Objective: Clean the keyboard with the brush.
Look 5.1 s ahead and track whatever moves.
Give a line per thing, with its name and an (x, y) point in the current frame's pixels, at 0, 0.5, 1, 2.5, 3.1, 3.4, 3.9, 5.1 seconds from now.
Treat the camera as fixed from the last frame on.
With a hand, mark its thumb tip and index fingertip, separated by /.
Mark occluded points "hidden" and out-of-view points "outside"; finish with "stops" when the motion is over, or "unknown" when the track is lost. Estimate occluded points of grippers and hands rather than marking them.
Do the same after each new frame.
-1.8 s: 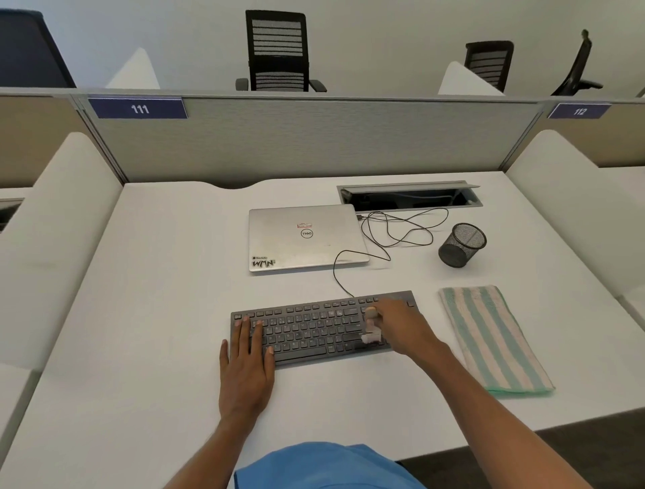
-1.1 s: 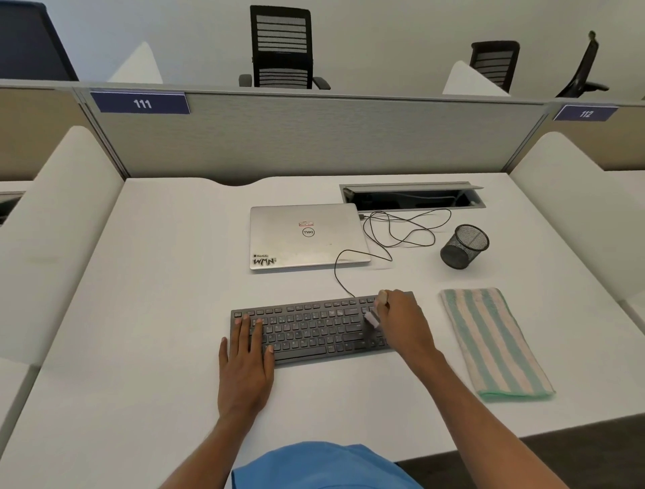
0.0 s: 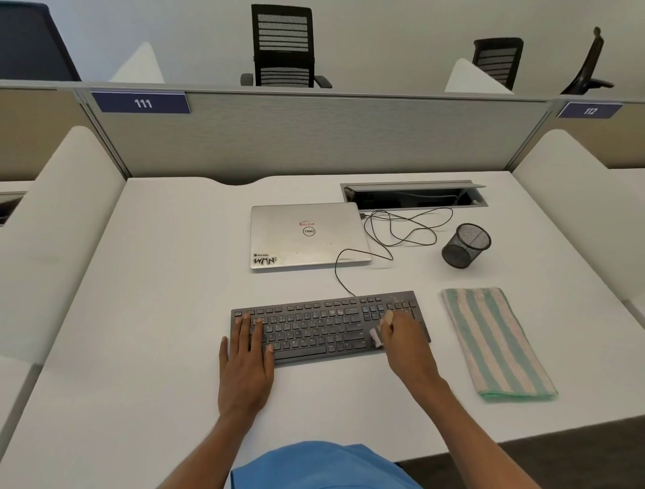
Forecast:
small wooden-handled brush: (381, 329) (389, 315) (388, 319) (377, 322) (377, 334) (375, 328) (375, 332) (391, 359)
right hand: (390, 317)/(389, 337) (398, 303)/(396, 322) (395, 304)/(396, 324) (384, 305)/(385, 329) (381, 322)/(384, 343) (381, 314)/(385, 338) (381, 324)/(383, 344) (394, 371)/(389, 359)

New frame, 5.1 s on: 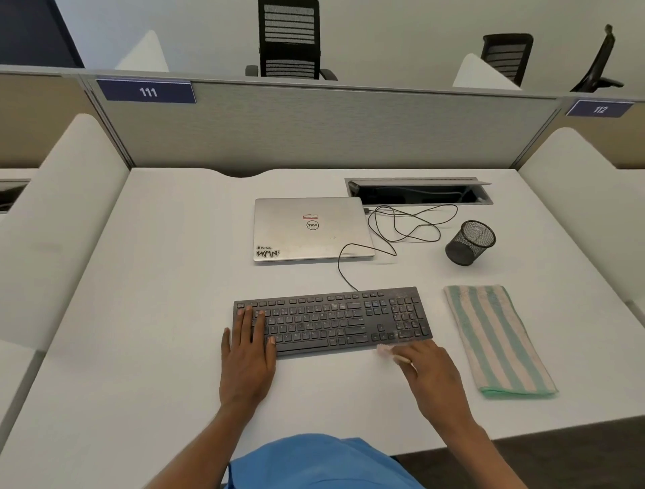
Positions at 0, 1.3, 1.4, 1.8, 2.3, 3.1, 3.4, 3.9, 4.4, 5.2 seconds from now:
small wooden-handled brush: (394, 354) (387, 326) (381, 326) (379, 326) (384, 326) (370, 308) (397, 307) (397, 306) (393, 311) (395, 319)
right hand: (397, 365)/(392, 354) (400, 325)/(389, 325) (396, 321)/(384, 326) (391, 320)/(381, 324) (394, 324)/(387, 324) (369, 313)/(376, 309) (401, 303)/(395, 304) (404, 308)/(404, 313) (403, 304)/(405, 319) (401, 303)/(403, 317)

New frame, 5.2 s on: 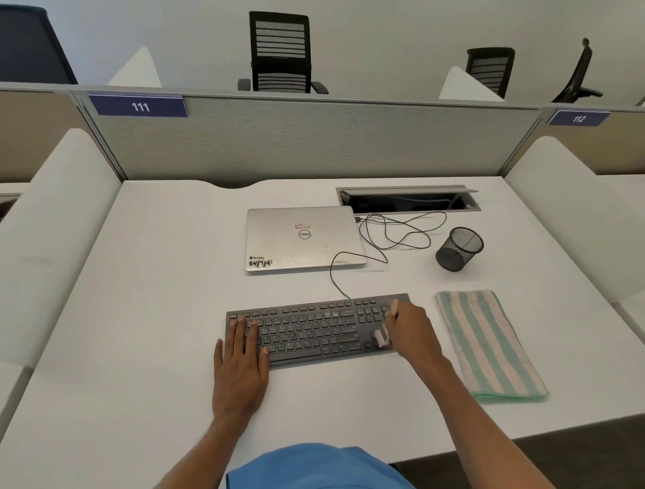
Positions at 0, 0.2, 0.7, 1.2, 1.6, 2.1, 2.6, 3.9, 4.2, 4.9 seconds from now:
small wooden-handled brush: (386, 327) (385, 332) (386, 344) (386, 337) (380, 346) (383, 341) (387, 333) (393, 334) (392, 322) (383, 340)
right hand: (392, 310)/(394, 324) (391, 317)/(392, 333) (390, 325)/(393, 342) (391, 319)/(393, 336) (387, 326)/(388, 344) (389, 324)/(392, 341) (393, 316)/(394, 335) (398, 324)/(401, 341) (400, 312)/(401, 333) (389, 331)/(394, 349)

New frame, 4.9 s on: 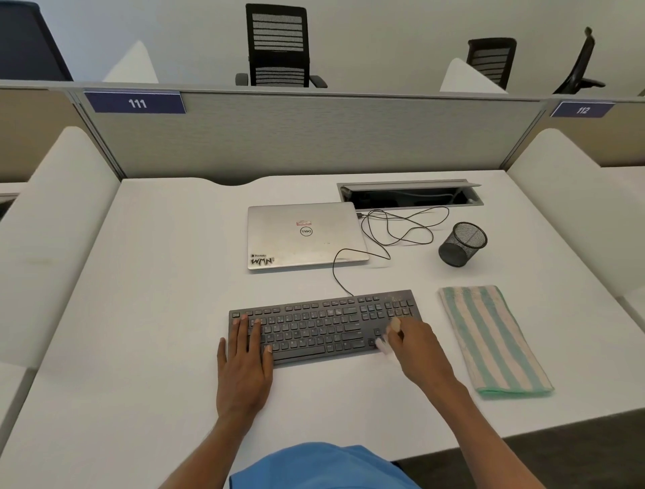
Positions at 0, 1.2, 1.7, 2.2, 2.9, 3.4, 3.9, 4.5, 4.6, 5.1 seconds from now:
small wooden-handled brush: (388, 337) (376, 324) (382, 325) (392, 335) (390, 304) (384, 298) (381, 285) (381, 290) (381, 292) (360, 290)
right hand: (394, 328)/(398, 346) (385, 316)/(387, 334) (391, 313)/(396, 335) (394, 316)/(401, 336) (395, 289)/(399, 300) (388, 282)/(391, 294) (384, 273)/(387, 282) (384, 274)/(387, 283) (383, 275)/(386, 284) (365, 285)/(361, 287)

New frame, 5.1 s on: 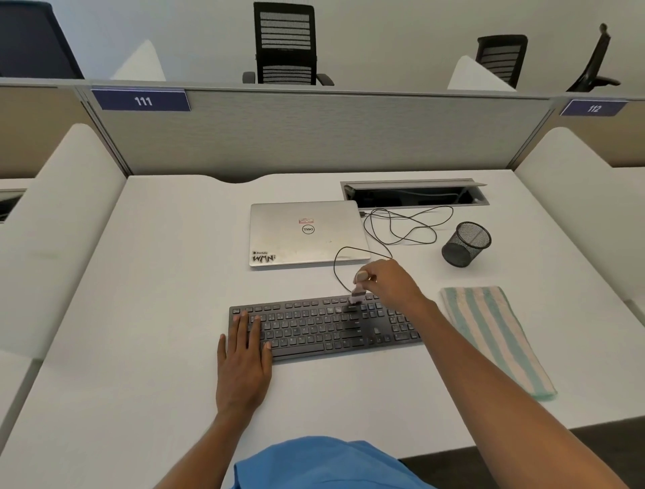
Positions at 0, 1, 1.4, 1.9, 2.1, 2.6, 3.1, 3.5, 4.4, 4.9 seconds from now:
small wooden-handled brush: (359, 288) (379, 282) (378, 275) (384, 278) (397, 278) (401, 279) (395, 278) (394, 280) (404, 276) (414, 276)
left hand: (262, 345)/(253, 321) (262, 344)/(254, 320) (264, 345)/(255, 321) (262, 344)/(253, 320) (263, 344)/(253, 320) (287, 348)/(278, 322) (299, 348)/(289, 321) stops
right hand: (364, 284)/(360, 286) (386, 279)/(383, 283) (382, 272)/(379, 276) (388, 271)/(386, 276) (403, 273)/(398, 278) (405, 270)/(408, 277) (395, 270)/(393, 275) (400, 274)/(398, 279) (412, 269)/(407, 274) (430, 270)/(424, 275)

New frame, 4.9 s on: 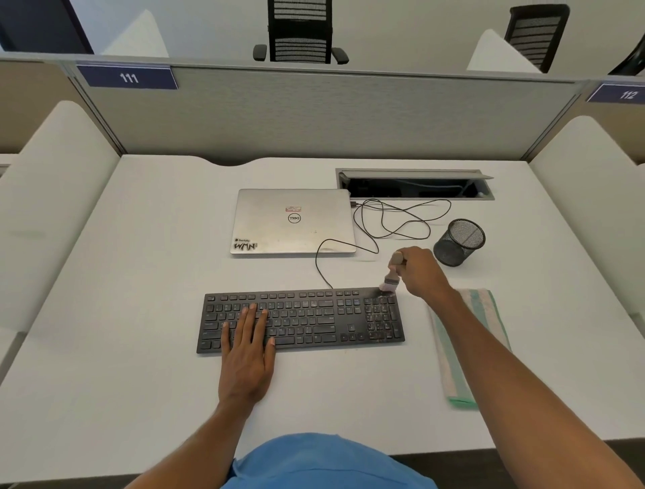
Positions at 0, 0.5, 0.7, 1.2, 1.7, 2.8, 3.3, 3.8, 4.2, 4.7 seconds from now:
small wooden-handled brush: (392, 275) (394, 277) (402, 276) (388, 274) (391, 279) (400, 280) (402, 282) (405, 295) (401, 285) (401, 288)
right hand: (408, 270)/(402, 275) (408, 274)/(401, 277) (414, 270)/(408, 275) (400, 272)/(397, 275) (395, 269)/(391, 275) (407, 274)/(402, 281) (411, 269)/(405, 276) (411, 284)/(411, 293) (407, 277)/(406, 288) (409, 279)/(409, 289)

